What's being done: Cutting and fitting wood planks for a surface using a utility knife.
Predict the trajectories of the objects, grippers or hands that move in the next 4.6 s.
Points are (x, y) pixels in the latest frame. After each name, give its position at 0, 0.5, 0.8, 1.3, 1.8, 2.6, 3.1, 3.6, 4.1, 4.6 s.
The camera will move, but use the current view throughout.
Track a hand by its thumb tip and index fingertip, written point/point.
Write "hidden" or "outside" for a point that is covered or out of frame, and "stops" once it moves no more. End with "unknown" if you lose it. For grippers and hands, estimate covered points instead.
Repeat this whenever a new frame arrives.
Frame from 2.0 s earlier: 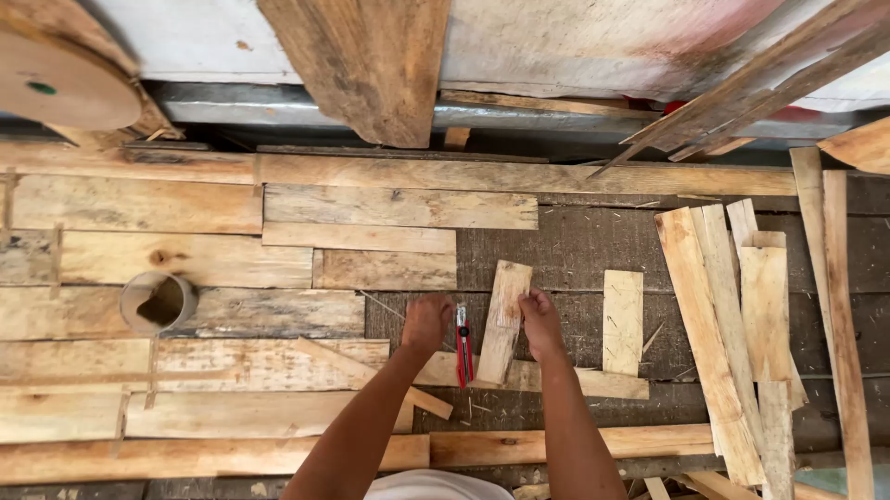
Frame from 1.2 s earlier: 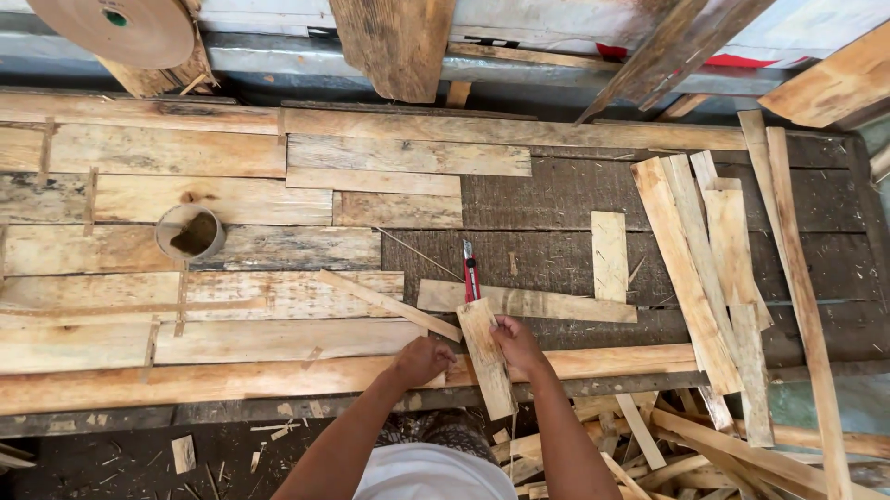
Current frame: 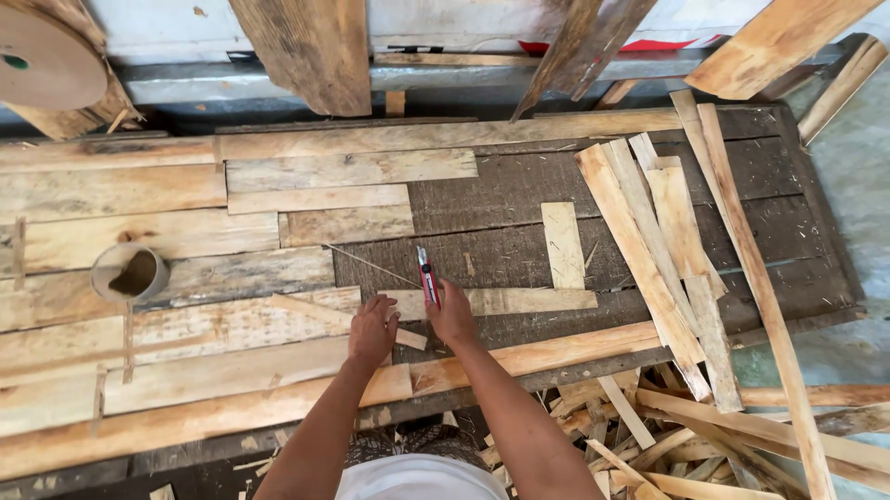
red utility knife: (428, 279) (424, 273) (432, 279) (434, 295) (440, 303) (473, 325) (429, 337) (390, 326) (344, 315) (336, 311)
narrow tapered wood strip: (345, 319) (345, 319) (345, 319) (347, 318) (341, 321) (417, 438) hidden hidden hidden hidden
thin wood sliver: (371, 264) (374, 270) (384, 278) (364, 330) (382, 325) hidden hidden hidden hidden hidden
left hand: (396, 315)/(393, 302) (379, 286)/(387, 270) (368, 289)/(377, 280) (362, 338)/(361, 319) (357, 330)/(355, 314) (436, 444)/(439, 423) (353, 352)/(348, 338) (328, 330)/(326, 299) (328, 331)/(324, 295) (334, 326)/(329, 293)
right hand: (430, 302)/(441, 277) (426, 293)/(439, 269) (433, 294)/(443, 278) (431, 305)/(436, 300) (438, 315)/(442, 310) (466, 335)/(469, 332) (429, 347)/(433, 347) (389, 337)/(396, 328) (349, 334)/(358, 297) (342, 330)/(350, 291)

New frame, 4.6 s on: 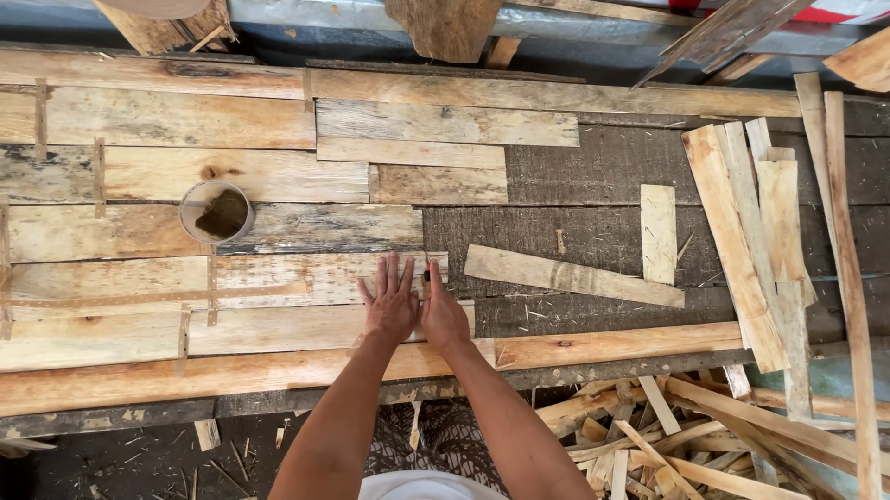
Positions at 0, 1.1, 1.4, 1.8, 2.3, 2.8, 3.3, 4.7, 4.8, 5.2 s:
red utility knife: (427, 279) (431, 276) (428, 278) (427, 278) (430, 279) (484, 285) (483, 292) (416, 285) (440, 287) (463, 291)
left hand: (413, 293)/(410, 257) (414, 293)/(413, 253) (418, 292)/(414, 254) (417, 288)/(415, 253) (417, 289)/(416, 252) (363, 280)/(350, 249) (397, 294)/(392, 264) stops
right hand: (426, 299)/(438, 259) (426, 292)/(441, 256) (424, 293)/(439, 259) (423, 294)/(439, 259) (426, 289)/(441, 259) (480, 300)/(499, 269) (478, 310)/(498, 278) (412, 304)/(428, 268) (436, 303)/(457, 272) (459, 306)/(477, 278)

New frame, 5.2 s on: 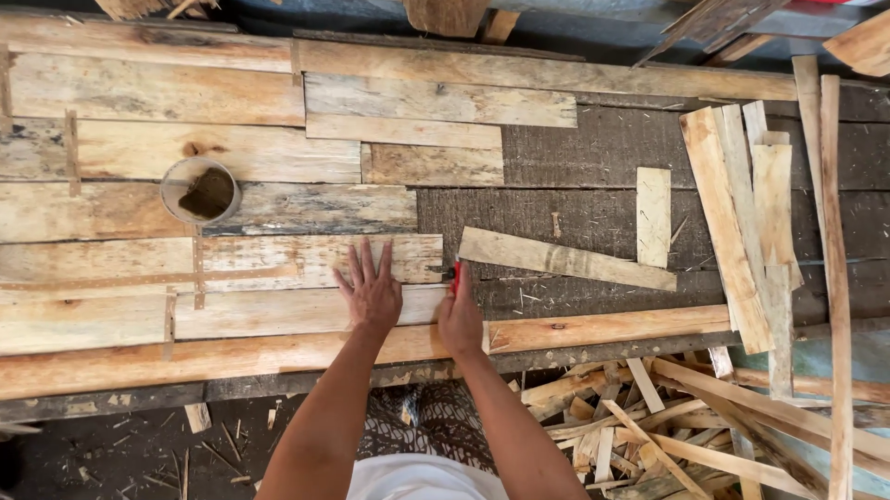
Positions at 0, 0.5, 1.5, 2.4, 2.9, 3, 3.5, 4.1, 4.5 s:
red utility knife: (455, 276) (420, 261) (418, 259) (419, 278) (422, 269) (419, 261) (418, 273) (522, 245) (523, 245)
right hand: (451, 291)/(469, 264) (417, 285)/(432, 245) (415, 284)/(428, 245) (416, 302)/(428, 258) (420, 294)/(432, 252) (417, 286)/(429, 247) (411, 288)/(430, 254) (523, 253)/(530, 241) (511, 264)/(532, 245)

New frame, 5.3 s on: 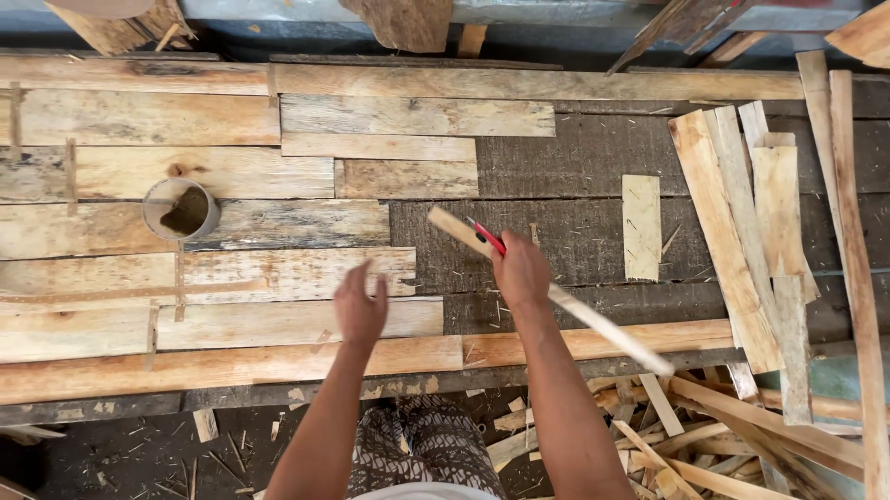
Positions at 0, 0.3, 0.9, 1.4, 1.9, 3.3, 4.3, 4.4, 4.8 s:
red utility knife: (488, 237) (455, 209) (496, 236) (427, 254) (422, 286) (423, 294) (391, 277) stops
long pale plank with dark stain: (549, 290) (456, 314) (393, 328) (368, 178) (367, 239) (372, 242) stops
left hand: (383, 276)/(371, 261) (443, 280)/(442, 264) (387, 316)/(404, 286) (355, 273)/(362, 257) (369, 299)/(367, 286) (372, 301)/(362, 267) (374, 301)/(376, 255) stops
right hand: (490, 250)/(502, 253) (445, 229)/(464, 231) (477, 240)/(474, 237) (414, 271)/(419, 278) (408, 296)/(409, 295) (411, 307)/(418, 309) (388, 302)/(406, 262) stops

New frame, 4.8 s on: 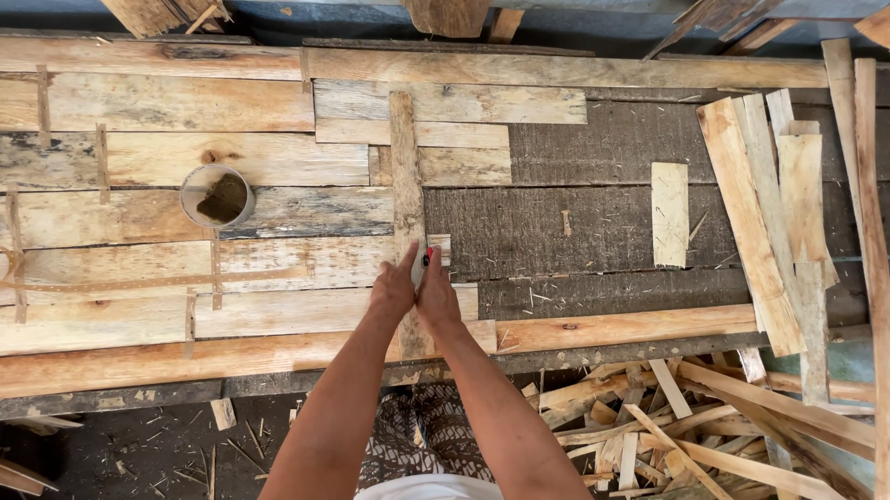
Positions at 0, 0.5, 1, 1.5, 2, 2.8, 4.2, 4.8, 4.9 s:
red utility knife: (427, 260) (431, 296) (431, 261) (427, 258) (427, 290) (429, 255) (427, 256) (426, 265) (427, 284)
right hand: (423, 283)/(442, 244) (431, 327)/(448, 287) (422, 284)/(446, 248) (424, 279)/(442, 244) (427, 314)/(442, 278) (427, 276)/(441, 243) (424, 278)/(439, 243) (425, 286)/(438, 253) (425, 308)/(439, 271)

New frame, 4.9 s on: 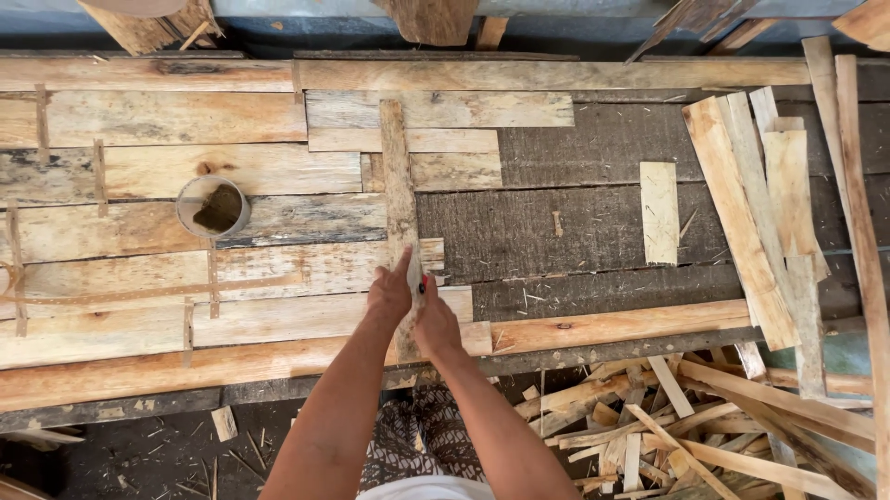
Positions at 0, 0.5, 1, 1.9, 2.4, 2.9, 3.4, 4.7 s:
red utility knife: (423, 285) (428, 265) (422, 257) (485, 263) (484, 279) stops
right hand: (421, 308)/(434, 272) (428, 285)/(438, 253) (418, 277)/(434, 242) (456, 279)/(460, 262) (432, 288)/(452, 266) (432, 284)/(444, 275) (437, 277)/(446, 262) (425, 233)/(432, 233)

